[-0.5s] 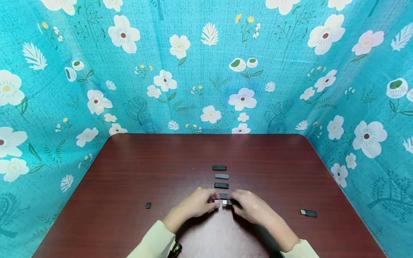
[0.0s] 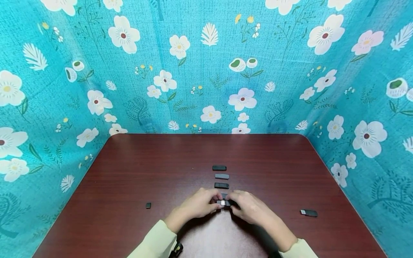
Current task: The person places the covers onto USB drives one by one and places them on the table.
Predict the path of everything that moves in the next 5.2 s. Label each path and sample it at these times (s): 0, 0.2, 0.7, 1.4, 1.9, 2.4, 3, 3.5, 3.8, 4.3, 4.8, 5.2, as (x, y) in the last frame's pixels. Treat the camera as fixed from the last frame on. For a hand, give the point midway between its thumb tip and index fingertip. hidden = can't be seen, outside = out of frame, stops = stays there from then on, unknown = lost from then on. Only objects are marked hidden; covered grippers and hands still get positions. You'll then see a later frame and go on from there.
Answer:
left hand: (225, 204) (225, 205) (225, 204) (225, 203) (225, 206) (224, 207) (223, 207) (210, 200) (201, 199) (193, 198) (183, 197) (175, 199)
right hand: (232, 205) (231, 205) (230, 204) (229, 205) (231, 209) (232, 209) (232, 209) (240, 203) (248, 202) (255, 203) (262, 204) (271, 204)

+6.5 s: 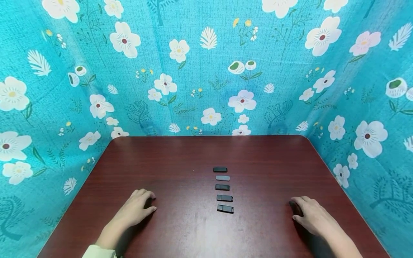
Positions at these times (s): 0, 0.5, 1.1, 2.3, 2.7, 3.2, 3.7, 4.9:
small black USB cap: (149, 207) (149, 207) (148, 205) (151, 202) (156, 201) (163, 200) (172, 202) (190, 201)
black USB drive: (310, 213) (310, 213) (308, 213) (307, 215) (297, 212) (286, 210) (274, 208) (249, 209)
left hand: (157, 204) (154, 207) (153, 207) (156, 204) (162, 202) (168, 202) (177, 204) (195, 204)
right hand: (296, 209) (305, 212) (312, 214) (311, 218) (300, 215) (289, 213) (277, 211) (254, 211)

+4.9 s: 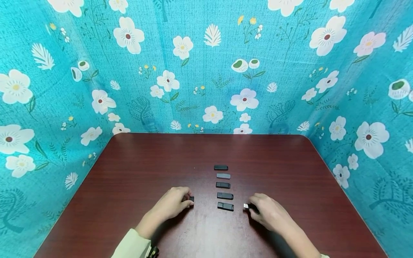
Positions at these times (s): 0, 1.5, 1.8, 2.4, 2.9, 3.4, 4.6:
small black USB cap: (192, 199) (212, 208) (214, 210) (219, 210) (220, 211) stops
black USB drive: (251, 207) (232, 211) (230, 212) (228, 212) stops
left hand: (196, 201) (216, 211) (218, 212) (223, 213) (225, 213) stops
right hand: (254, 209) (235, 211) (234, 212) (232, 214) (232, 213) (233, 214) (230, 216)

